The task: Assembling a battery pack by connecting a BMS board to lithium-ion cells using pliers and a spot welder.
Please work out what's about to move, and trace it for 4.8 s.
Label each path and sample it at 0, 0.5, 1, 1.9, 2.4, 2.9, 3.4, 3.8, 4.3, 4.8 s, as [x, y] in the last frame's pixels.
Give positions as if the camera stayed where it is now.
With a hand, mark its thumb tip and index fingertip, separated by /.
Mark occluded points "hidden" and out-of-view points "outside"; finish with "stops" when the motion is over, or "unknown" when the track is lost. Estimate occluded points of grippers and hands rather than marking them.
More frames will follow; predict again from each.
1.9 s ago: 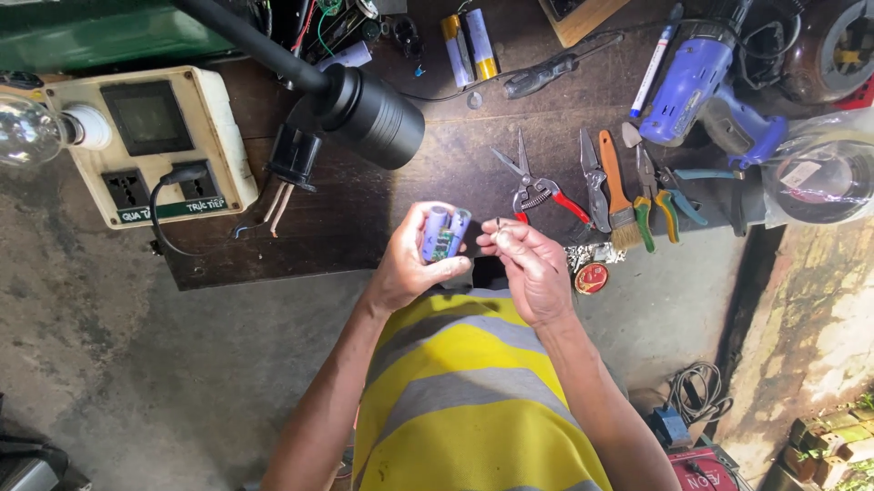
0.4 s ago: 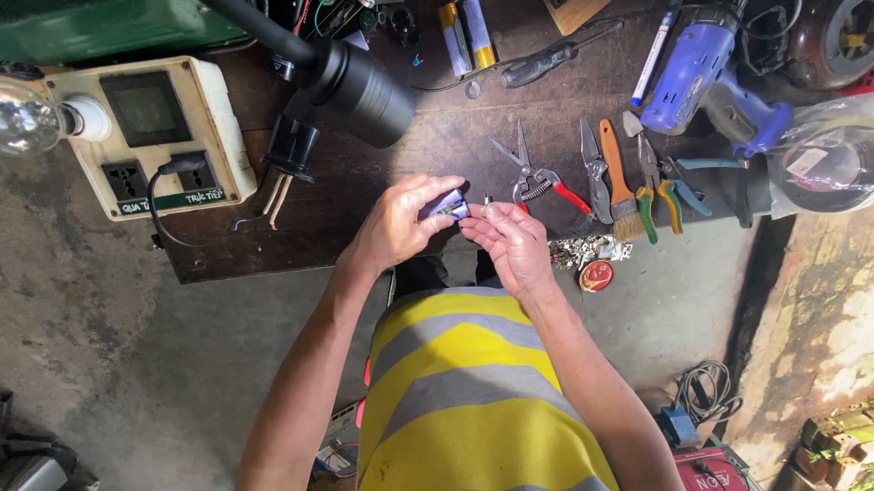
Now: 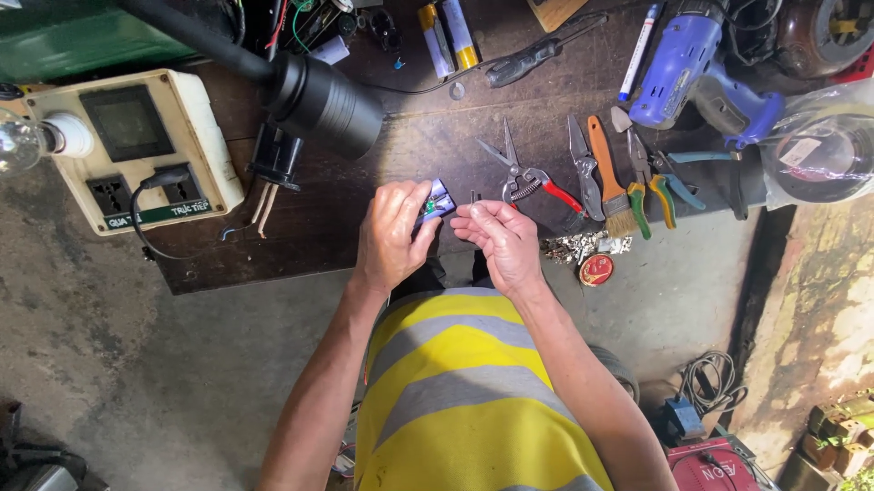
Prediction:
purple battery cells with green BMS board: [434, 202] [432, 204] [450, 257] [460, 249] [458, 255] [457, 261] [457, 260] [458, 260] [454, 258] [458, 264]
small nickel strip: [475, 198] [476, 199] [494, 221] [462, 259] hidden hidden hidden hidden hidden hidden
left hand: [440, 218]/[430, 184] [434, 218]/[428, 187] [464, 278]/[453, 227] [434, 251]/[453, 233] [434, 259]/[453, 238] [442, 263]/[455, 249] [433, 256]/[442, 242] [436, 256]/[445, 242] [434, 255]/[447, 241] [437, 256]/[453, 239]
right hand: [473, 208]/[468, 206] [473, 202]/[474, 211] [494, 229]/[497, 226] [473, 264]/[472, 249] [462, 274]/[475, 263] [461, 277]/[470, 266] [488, 261]/[501, 242] [451, 274]/[462, 256] [449, 275]/[460, 261] [470, 291]/[440, 273]

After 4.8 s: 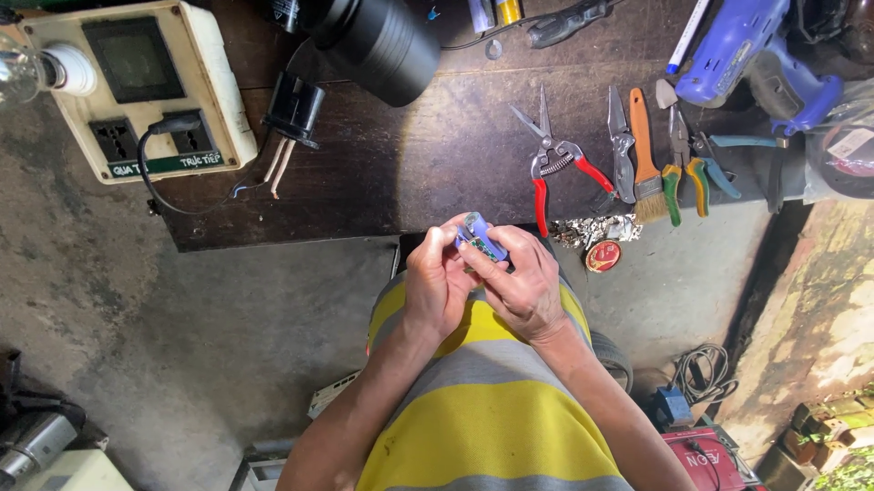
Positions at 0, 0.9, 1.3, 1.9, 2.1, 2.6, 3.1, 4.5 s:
purple battery cells with green BMS board: [478, 239] [468, 243] [464, 254] [493, 272] [489, 282] [323, 346] outside hidden
left hand: [456, 228]/[472, 212] [451, 236]/[467, 220] [453, 251]/[461, 233] [481, 276]/[489, 256] [472, 295]/[483, 274] [309, 346]/[326, 322] outside unknown
right hand: [490, 268]/[459, 246] [459, 257]/[480, 241] [464, 268]/[497, 259] [489, 294]/[501, 286] [490, 310]/[488, 292] [354, 349]/[322, 355] outside unknown

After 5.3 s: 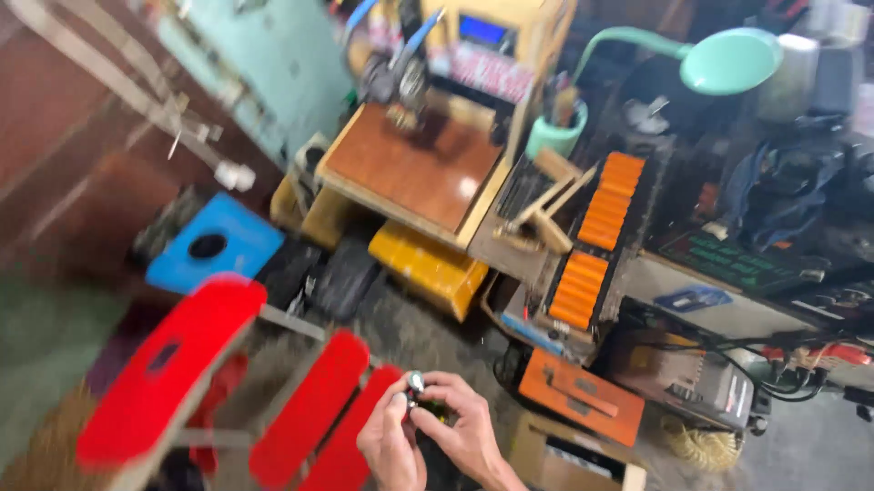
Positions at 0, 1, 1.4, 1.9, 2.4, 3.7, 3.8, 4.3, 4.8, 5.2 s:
purple battery cells with green BMS board: [414, 391] [435, 172] [434, 159] [404, 151] [404, 151] [409, 149] stops
left hand: [402, 396]/[411, 378] [422, 176]/[431, 173] [426, 167]/[432, 158] [402, 160]/[404, 146] [402, 162]/[407, 150] [400, 155]/[403, 149] [400, 155]/[404, 148] [403, 158]/[406, 151] stops
right hand: [414, 409]/[418, 398] [432, 180]/[431, 181] [423, 166]/[424, 167] [421, 158]/[418, 160] [412, 166]/[413, 165] [416, 160]/[414, 165] [416, 159]/[413, 165] [495, 95]/[496, 97] [489, 49]/[509, 49] [491, 45]/[491, 55]

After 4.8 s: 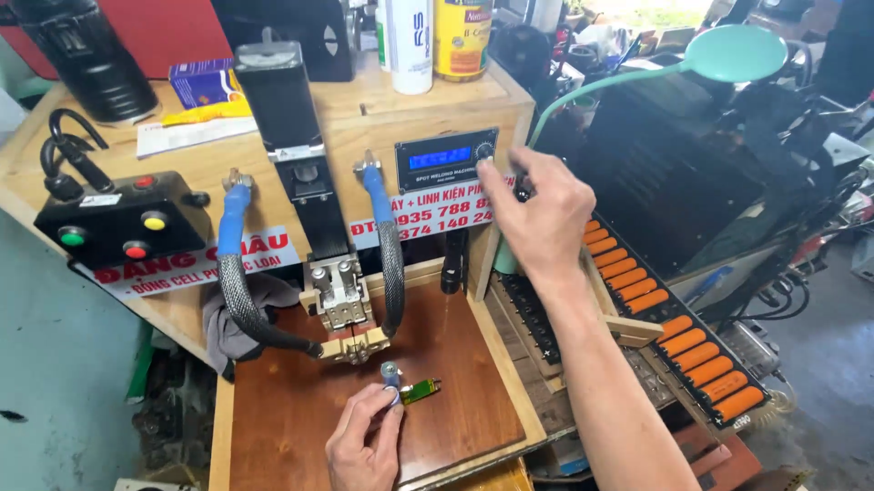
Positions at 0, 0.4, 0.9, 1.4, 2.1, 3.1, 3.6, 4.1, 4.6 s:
purple battery cells with green BMS board: [397, 386] [397, 384] [398, 383] [397, 382] [370, 374] stops
left hand: [399, 408]/[397, 396] [401, 407]/[397, 397] [398, 406]/[398, 395] [395, 404]/[394, 390] [372, 380]/[371, 370] [369, 387]/[354, 377] [367, 383]/[362, 372] [371, 381]/[367, 371] [374, 381]/[370, 371]
right hand: [485, 165]/[510, 151] [489, 156]/[492, 170] [483, 167]/[505, 156] [420, 396]/[415, 399] [375, 366]/[374, 365] [375, 364]/[377, 363] [375, 363]/[377, 362] [400, 359]/[388, 367] [382, 368]/[375, 371]

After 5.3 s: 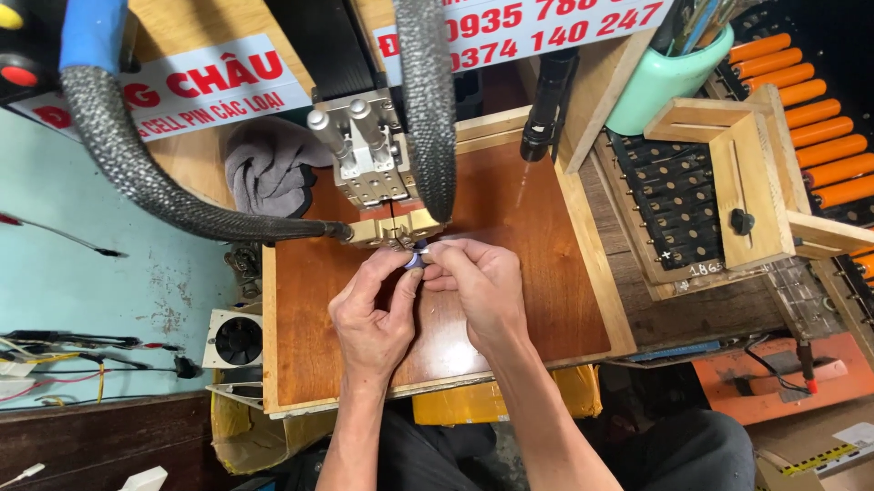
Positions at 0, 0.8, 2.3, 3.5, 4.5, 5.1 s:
left hand: [418, 267]/[412, 255] [405, 274]/[404, 263] [407, 276]/[384, 269] [404, 274]/[380, 289] stops

